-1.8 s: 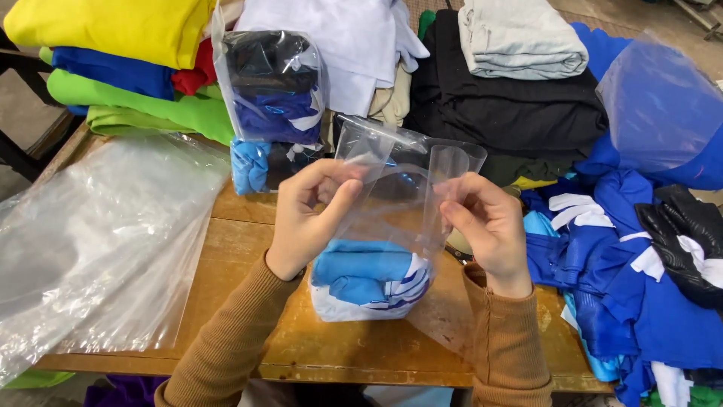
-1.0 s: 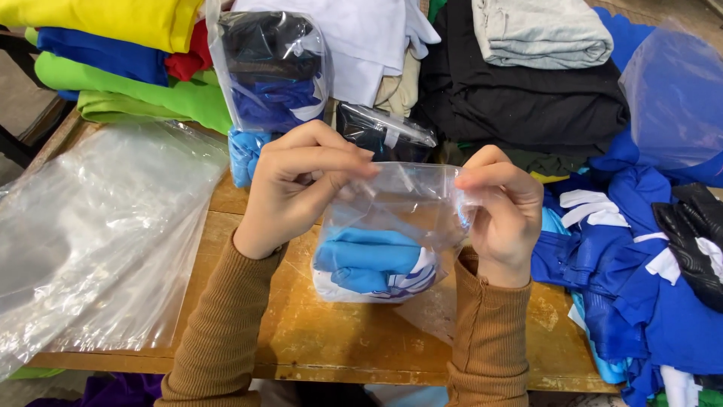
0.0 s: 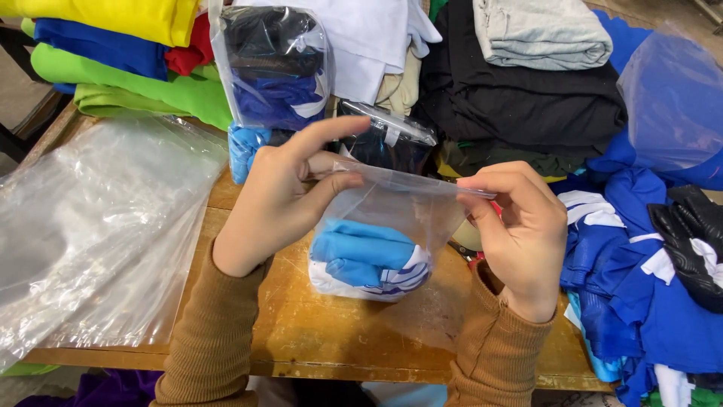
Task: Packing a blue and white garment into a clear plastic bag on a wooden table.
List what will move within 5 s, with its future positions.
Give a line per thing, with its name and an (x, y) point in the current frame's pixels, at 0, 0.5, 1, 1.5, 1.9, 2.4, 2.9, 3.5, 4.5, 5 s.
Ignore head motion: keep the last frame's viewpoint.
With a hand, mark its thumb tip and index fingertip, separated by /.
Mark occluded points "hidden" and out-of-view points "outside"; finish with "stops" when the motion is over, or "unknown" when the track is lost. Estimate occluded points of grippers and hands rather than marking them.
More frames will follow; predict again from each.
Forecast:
clear plastic bag with blue and white garment: (374, 242) (376, 242) (377, 239) (377, 229) (380, 230) (377, 232) (377, 235) (378, 238) (377, 245) (377, 263)
left hand: (361, 178)/(363, 127) (348, 170)/(365, 174) (354, 212)/(375, 136) (363, 178)/(372, 175) (368, 179)/(370, 181) (352, 187)/(362, 167) (331, 217)/(338, 204) (341, 223)/(348, 208) (339, 223)/(339, 212) (341, 224)/(345, 212)
right hand: (461, 188)/(462, 184) (456, 191)/(468, 177) (442, 195)/(445, 170) (456, 180)/(483, 141) (413, 249)/(443, 217) (422, 242)/(423, 236) (424, 234)/(427, 223) (430, 234)/(430, 225) (429, 238)/(420, 219) (439, 235)/(422, 222)

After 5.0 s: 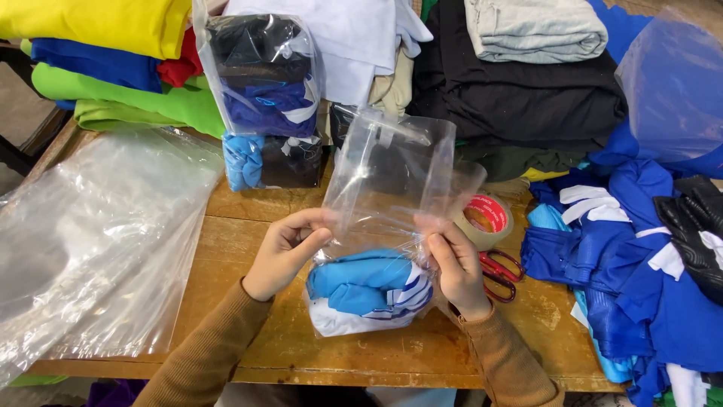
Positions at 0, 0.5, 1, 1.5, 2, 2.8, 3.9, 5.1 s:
clear plastic bag with blue and white garment: (373, 267) (365, 291) (365, 293) (368, 287) (367, 292) (367, 289) (368, 288) (371, 311)
left hand: (334, 229)/(338, 217) (332, 237)/(338, 234) (332, 230)/(334, 230) (334, 225)/(338, 215) (335, 220)/(341, 218) (334, 229)/(337, 220) (341, 209)/(340, 208) (345, 228)/(341, 221)
right hand: (435, 237)/(417, 224) (401, 241)/(387, 230) (398, 226)/(391, 215) (396, 226)/(390, 211) (406, 231)/(391, 227) (402, 225)/(387, 231) (401, 220)/(393, 212) (397, 219)/(390, 210)

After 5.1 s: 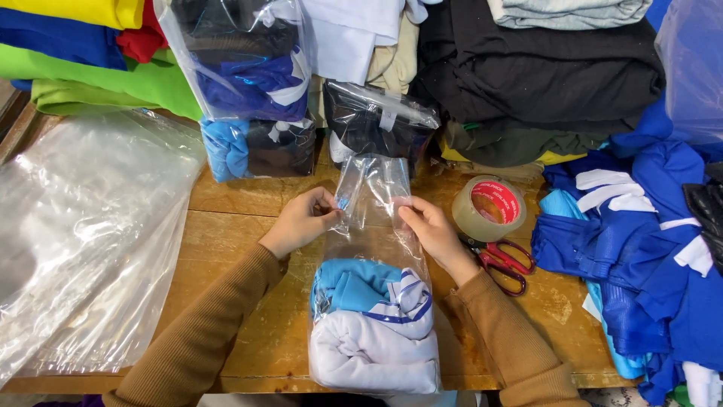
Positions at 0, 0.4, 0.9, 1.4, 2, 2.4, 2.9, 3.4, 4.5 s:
left hand: (343, 218)/(339, 209) (344, 217)/(341, 209) (328, 212)/(328, 223) (342, 218)/(326, 224) (334, 231)/(325, 211) (333, 232)/(337, 220) (333, 235)/(337, 236) (332, 235)/(331, 238) (344, 235)/(338, 216)
right hand: (400, 207)/(392, 197) (400, 216)/(391, 208) (404, 220)/(384, 226) (390, 228)/(387, 227) (389, 240)/(398, 219) (396, 240)/(390, 221) (407, 236)/(390, 230) (408, 240)/(396, 243) (392, 237)/(391, 228)

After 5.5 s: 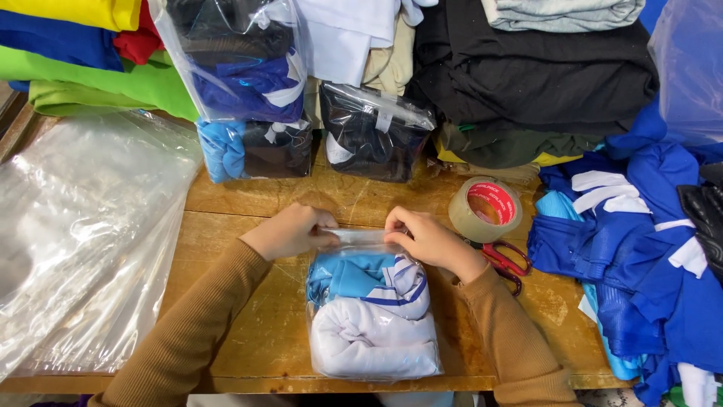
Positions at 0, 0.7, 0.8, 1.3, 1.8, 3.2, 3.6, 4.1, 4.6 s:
clear plastic bag with blue and white garment: (372, 308) (369, 324) (369, 326) (372, 320) (368, 323) (370, 321) (371, 318) (373, 317) (375, 262)
left hand: (337, 245)/(337, 235) (342, 256)/(337, 249) (342, 256)/(336, 247) (334, 256)/(335, 256) (358, 259)/(357, 252) (347, 261)/(340, 256) (340, 255)/(341, 252) (336, 254)/(340, 251) (341, 212)/(352, 196)
right hand: (385, 240)/(389, 236) (396, 257)/(396, 254) (396, 257)/(393, 248) (398, 259)/(397, 266) (390, 258)/(384, 262) (389, 255)/(388, 255) (391, 258)/(386, 252) (402, 253)/(399, 255) (419, 222)/(416, 215)

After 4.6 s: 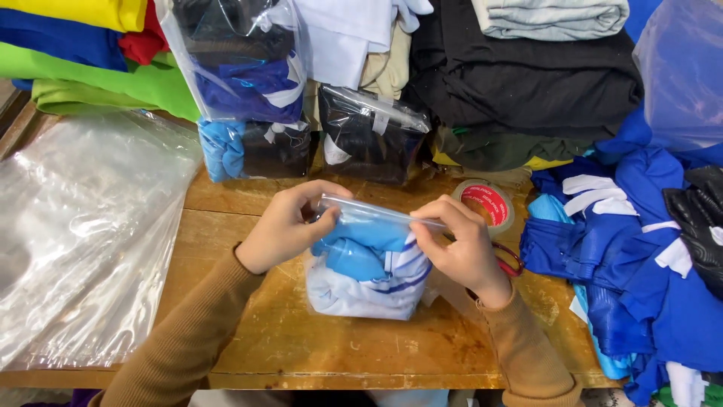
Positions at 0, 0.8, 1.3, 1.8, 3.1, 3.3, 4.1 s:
clear plastic bag with blue and white garment: (368, 262) (364, 278) (365, 280) (367, 280) (359, 261) (356, 258) (354, 265)
left hand: (335, 213)/(346, 197) (329, 254)/(334, 249) (364, 263)/(361, 255) (364, 261)/(362, 252) (351, 225)/(354, 231) (352, 227)/(356, 231) (349, 236)/(351, 241)
right hand: (411, 223)/(409, 216) (413, 258)/(405, 260) (423, 253)/(409, 255) (417, 279)/(412, 248) (398, 268)/(411, 244) (399, 265)/(410, 250) (397, 274)/(397, 270)

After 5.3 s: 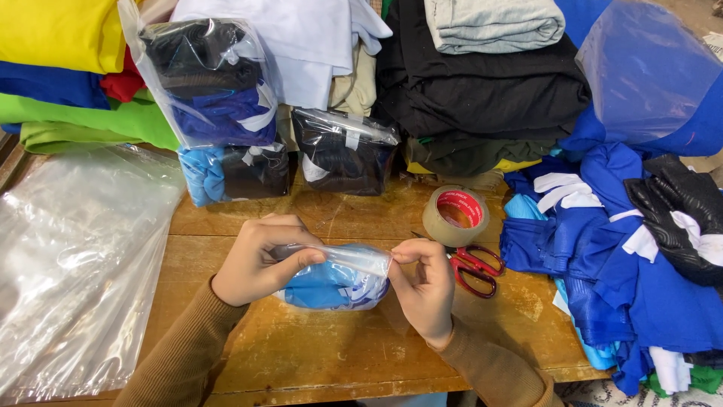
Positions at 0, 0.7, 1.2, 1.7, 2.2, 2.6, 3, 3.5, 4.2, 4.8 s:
clear plastic bag with blue and white garment: (333, 278) (328, 274) (329, 268) (332, 262) (331, 259) (330, 244) (329, 243) (333, 238) (338, 241) (339, 240)
left hand: (325, 255)/(327, 257) (314, 244)/(317, 247) (318, 234)/(320, 236) (328, 236)/(325, 205) (298, 231)/(305, 221) (297, 240)/(270, 204) (266, 246)/(276, 223) (282, 233)/(278, 226) (287, 232)/(282, 230) (288, 231)/(284, 230)
right hand: (389, 260)/(394, 255) (361, 315)/(380, 268) (377, 267)/(385, 262) (370, 233)/(374, 214) (381, 232)/(378, 203) (383, 246)/(405, 219) (389, 246)/(389, 236) (381, 239)/(392, 235) (402, 229)/(395, 224) (399, 229)/(400, 234)

